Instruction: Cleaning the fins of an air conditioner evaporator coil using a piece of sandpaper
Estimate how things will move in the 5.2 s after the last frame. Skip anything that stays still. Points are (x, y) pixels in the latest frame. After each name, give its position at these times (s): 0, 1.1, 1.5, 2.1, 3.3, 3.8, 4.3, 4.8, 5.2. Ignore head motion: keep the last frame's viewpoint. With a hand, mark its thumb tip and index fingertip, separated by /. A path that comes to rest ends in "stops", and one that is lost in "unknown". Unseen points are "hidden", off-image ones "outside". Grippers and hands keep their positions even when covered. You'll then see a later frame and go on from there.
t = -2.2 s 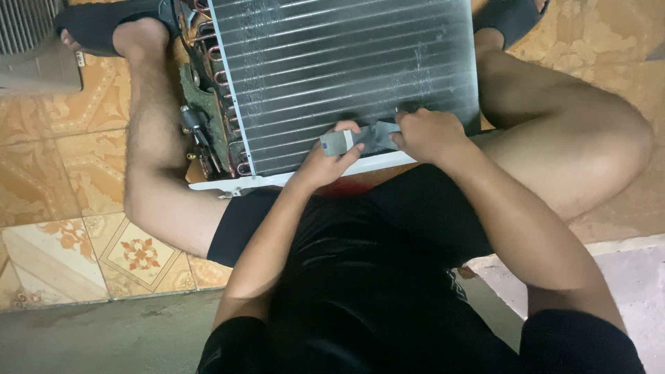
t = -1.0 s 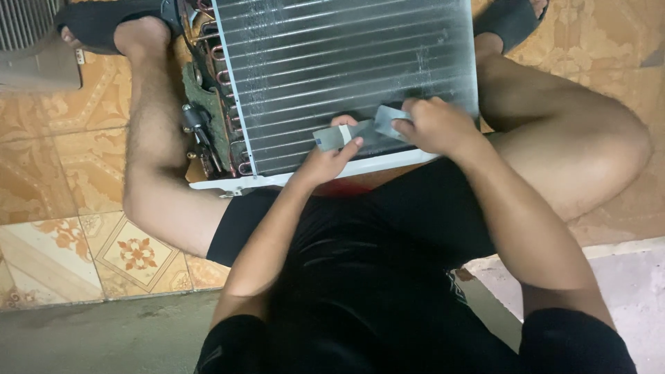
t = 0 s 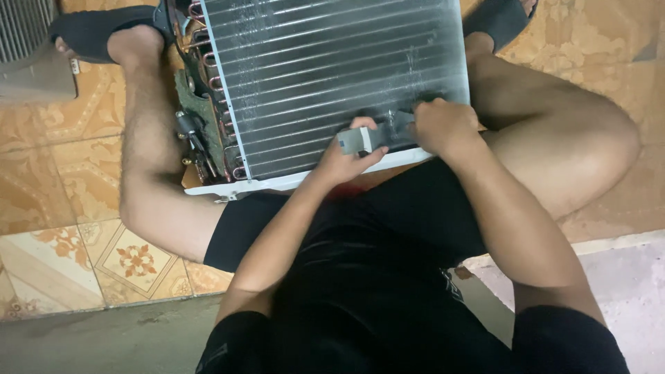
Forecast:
left hand: (383, 153)/(372, 130) (388, 160)/(379, 128) (388, 159)/(380, 128) (386, 157)/(380, 127) (387, 155)/(380, 126) (387, 157)/(379, 126) (385, 158)/(378, 126) (386, 159)/(378, 128) (378, 135)/(386, 121)

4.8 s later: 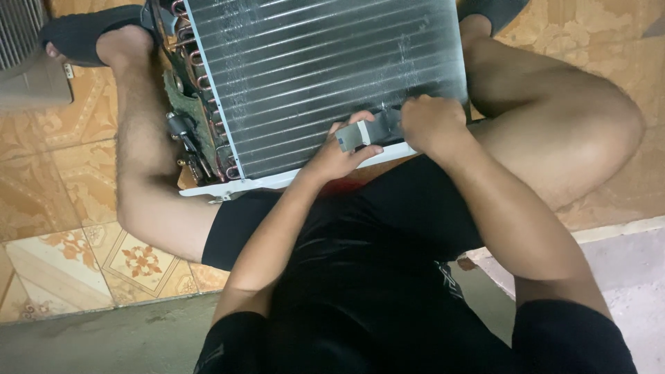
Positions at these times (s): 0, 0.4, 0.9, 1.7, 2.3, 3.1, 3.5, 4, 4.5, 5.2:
grey metal strip with white band: (363, 133) (361, 129) (364, 127) (348, 119) (354, 126) (358, 128) stops
plain grey metal scraper piece: (395, 122) (393, 121) (391, 121) (392, 105) (389, 118) stops
left hand: (379, 154)/(371, 122) (370, 130)/(378, 115) (368, 130)/(378, 112) (354, 122)/(365, 97) (357, 129)/(368, 111) (363, 132)/(372, 113) stops
right hand: (415, 121)/(420, 121) (414, 122)/(420, 127) (409, 122)/(413, 128) (396, 122)/(407, 125) (405, 128)/(407, 130) stops

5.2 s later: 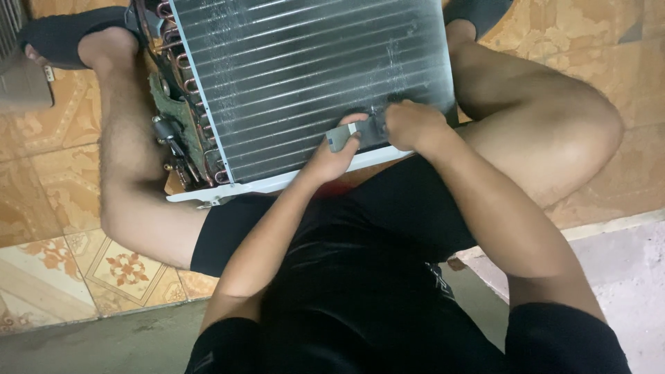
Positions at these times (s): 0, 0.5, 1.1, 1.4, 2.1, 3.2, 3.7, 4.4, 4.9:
plain grey metal scraper piece: (380, 125) (378, 127) (383, 117) (387, 120) (389, 120) (387, 119) (386, 121) (386, 120) (381, 107)
left hand: (358, 137)/(368, 117) (358, 137)/(370, 120) (353, 132)/(363, 111) (359, 139)/(369, 119) (370, 140)/(374, 121) (370, 138)/(374, 119) (372, 140)/(375, 120) (372, 139)/(376, 120) (348, 130)/(357, 108)
right hand: (398, 130)/(400, 134) (391, 132)/(393, 136) (404, 127)/(405, 133) (405, 124)/(408, 129) (405, 125)/(411, 128) (404, 123)/(408, 129) (406, 124)/(409, 130) (404, 126)/(407, 133) (381, 109)/(388, 109)

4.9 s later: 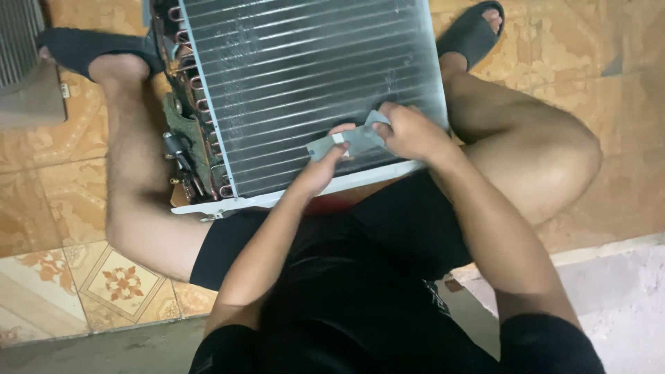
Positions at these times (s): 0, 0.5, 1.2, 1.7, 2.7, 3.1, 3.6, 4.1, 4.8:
grey metal strip with white band: (339, 142) (310, 138) (319, 137) (344, 122) (332, 163) stops
plain grey metal scraper piece: (377, 125) (382, 128) (420, 108) (391, 96) (366, 144) (366, 145) (366, 143) (355, 117) (347, 100)
left hand: (346, 146)/(355, 126) (316, 137)/(319, 119) (325, 138)/(326, 119) (361, 127)/(351, 104) (344, 172)/(338, 152) (346, 169)/(341, 149) (346, 168)/(340, 150) (345, 168)/(340, 148) (339, 166)/(341, 147)
right hand: (377, 127)/(384, 127) (383, 146)/(395, 124) (420, 102)/(432, 86) (402, 114)/(412, 90) (374, 147)/(387, 146) (375, 146)/(390, 147) (376, 142)/(391, 146) (359, 99)/(361, 97) (363, 85)/(350, 62)

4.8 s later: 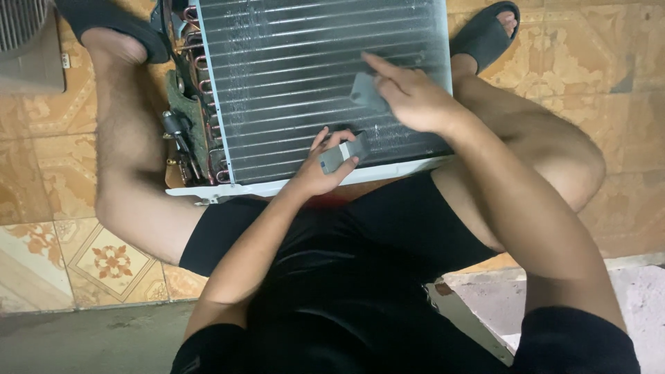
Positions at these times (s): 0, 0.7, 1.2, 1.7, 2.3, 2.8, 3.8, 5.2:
plain grey metal scraper piece: (367, 91) (392, 131) (384, 131) (387, 131) (380, 117) (375, 113) (427, 123) (394, 136)
left hand: (350, 160)/(353, 141) (358, 161)/(354, 139) (356, 151)/(353, 133) (351, 154)/(352, 134) (354, 159)/(350, 129) (331, 153)/(314, 128) (337, 161)/(332, 143) (336, 171)/(336, 148)
right hand: (386, 77)/(374, 54) (396, 128)/(406, 129) (392, 129)/(399, 134) (390, 139)/(391, 123) (386, 138)/(391, 110) (389, 130)/(387, 95) (434, 146)/(438, 117) (413, 151)/(404, 130)

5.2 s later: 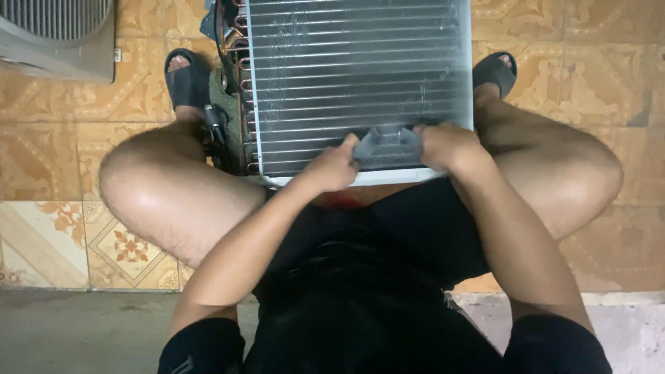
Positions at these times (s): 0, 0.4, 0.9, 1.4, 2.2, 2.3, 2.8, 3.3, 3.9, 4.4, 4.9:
grey metal strip with white band: (363, 149) (379, 144) (363, 145) (363, 139) (370, 143) (371, 143) (370, 148) (370, 152) stops
plain grey metal scraper piece: (409, 140) (408, 136) (404, 137) (406, 131) (396, 136) (394, 136) (397, 137) (394, 139) (393, 140) stops
left hand: (354, 166)/(355, 146) (368, 154)/(369, 144) (362, 150)/(365, 145) (366, 147)/(358, 141) (364, 156)/(368, 138) (366, 157)/(369, 140) (367, 159)/(369, 139) (369, 159)/(371, 143) (369, 159)/(374, 146) stops
right hand: (427, 155)/(420, 136) (410, 141)/(424, 139) (410, 143)/(419, 149) (420, 147)/(427, 147) (403, 144)/(400, 127) (400, 145)/(399, 131) (401, 145)/(407, 133) (401, 146)/(405, 139) (401, 147)/(405, 139) (403, 151)/(409, 147) (399, 153)/(406, 153)

